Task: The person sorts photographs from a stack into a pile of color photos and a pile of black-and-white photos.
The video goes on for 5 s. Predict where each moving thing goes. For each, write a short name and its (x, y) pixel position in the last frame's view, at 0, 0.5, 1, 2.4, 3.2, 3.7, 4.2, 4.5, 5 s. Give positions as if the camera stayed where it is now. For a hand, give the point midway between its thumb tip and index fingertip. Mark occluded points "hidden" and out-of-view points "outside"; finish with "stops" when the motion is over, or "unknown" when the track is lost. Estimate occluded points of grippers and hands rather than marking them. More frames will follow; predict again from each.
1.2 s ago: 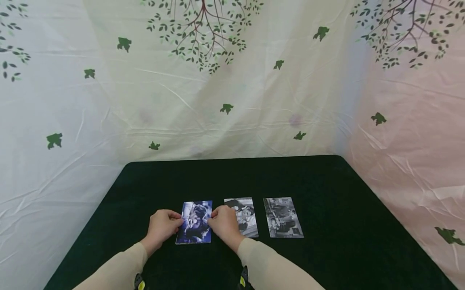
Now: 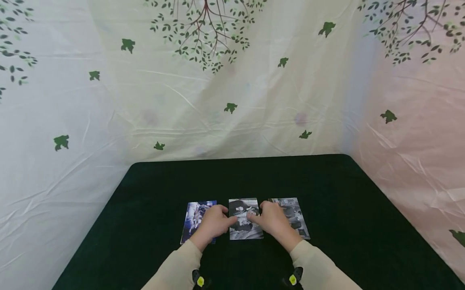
black-and-white photo of a person in a striped top: (245, 219) (244, 219) (243, 217) (251, 210) (248, 206) (249, 209) (276, 208) (287, 214) (286, 216)
left hand: (233, 215) (234, 217) (234, 217) (233, 220) (232, 207) (233, 209) (260, 202) (272, 211) (271, 216)
right hand: (255, 212) (254, 213) (253, 212) (259, 202) (259, 197) (262, 199) (289, 202) (300, 209) (298, 212)

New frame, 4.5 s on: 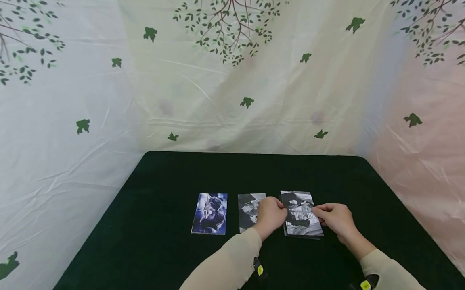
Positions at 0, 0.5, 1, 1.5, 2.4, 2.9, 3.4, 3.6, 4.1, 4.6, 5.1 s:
left hand: (285, 209) (284, 214) (284, 216) (286, 217) (257, 199) (241, 198) (242, 207) (243, 207) (243, 207) (241, 206) (241, 204)
right hand: (313, 208) (311, 212) (311, 213) (311, 214) (317, 206) (276, 201) (269, 211) stops

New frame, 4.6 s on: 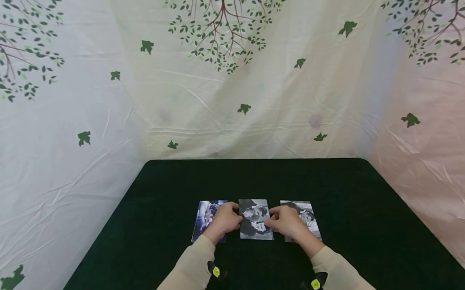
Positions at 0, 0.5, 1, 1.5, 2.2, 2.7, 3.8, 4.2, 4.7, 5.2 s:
black-and-white photo of two faces: (256, 219) (255, 218) (253, 214) (257, 210) (260, 207) (276, 207) (301, 219) (301, 221) stops
left hand: (241, 212) (240, 210) (239, 205) (242, 204) (244, 203) (260, 202) (286, 212) (285, 215) stops
right hand: (267, 217) (267, 217) (266, 212) (271, 205) (274, 202) (291, 201) (315, 214) (314, 217) stops

